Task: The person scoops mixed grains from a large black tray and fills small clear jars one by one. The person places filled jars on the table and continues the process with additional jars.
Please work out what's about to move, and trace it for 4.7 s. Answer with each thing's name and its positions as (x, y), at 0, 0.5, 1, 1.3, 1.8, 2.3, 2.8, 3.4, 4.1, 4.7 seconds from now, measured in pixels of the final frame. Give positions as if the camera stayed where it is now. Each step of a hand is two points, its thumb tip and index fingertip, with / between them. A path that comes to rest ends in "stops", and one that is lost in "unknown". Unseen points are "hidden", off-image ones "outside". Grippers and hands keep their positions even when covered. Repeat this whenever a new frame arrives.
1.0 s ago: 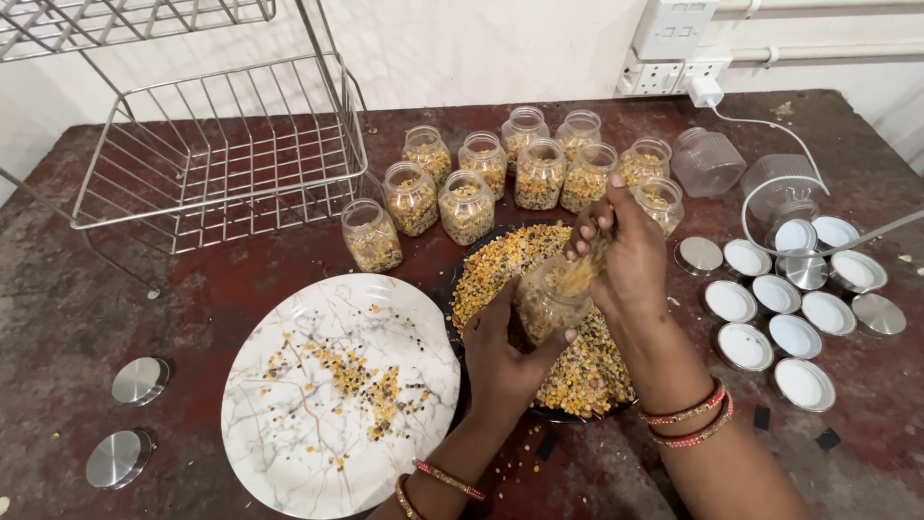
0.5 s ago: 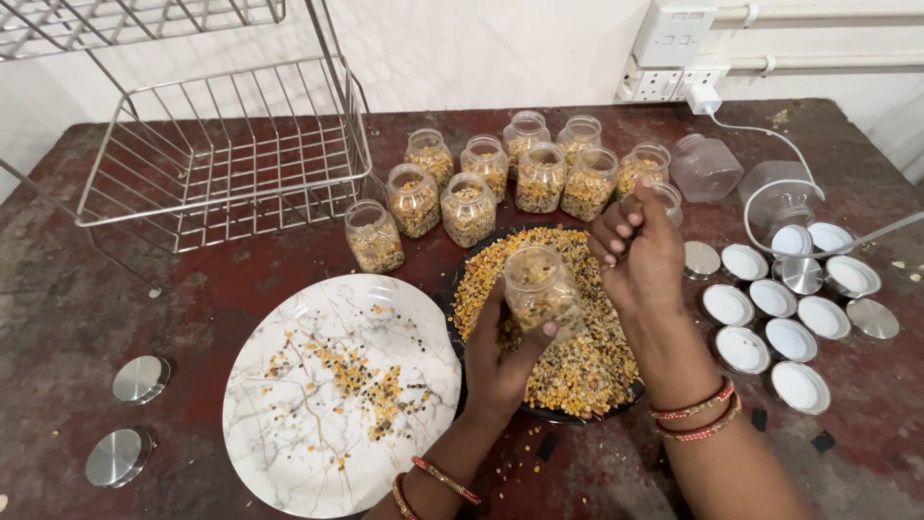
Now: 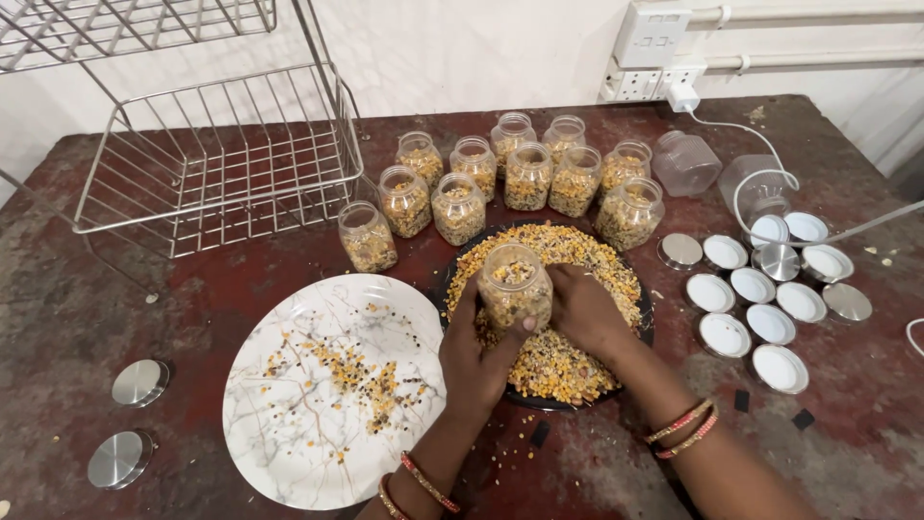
left hand: (526, 319)/(480, 271) (528, 320)/(479, 275) (544, 332)/(491, 281) (546, 335)/(491, 281) (548, 335)/(491, 281) (527, 323)/(486, 276) (521, 318)/(474, 278) (535, 326)/(481, 277) (543, 334)/(485, 280) (528, 319)/(474, 279)
right hand: (548, 292)/(543, 269) (535, 287)/(537, 278) (613, 179)/(607, 219) (602, 174)/(592, 215) (586, 183)/(580, 226) (577, 213)/(574, 238) (530, 310)/(530, 279) (607, 197)/(602, 235) (575, 170)/(573, 215) (546, 246)/(544, 259)

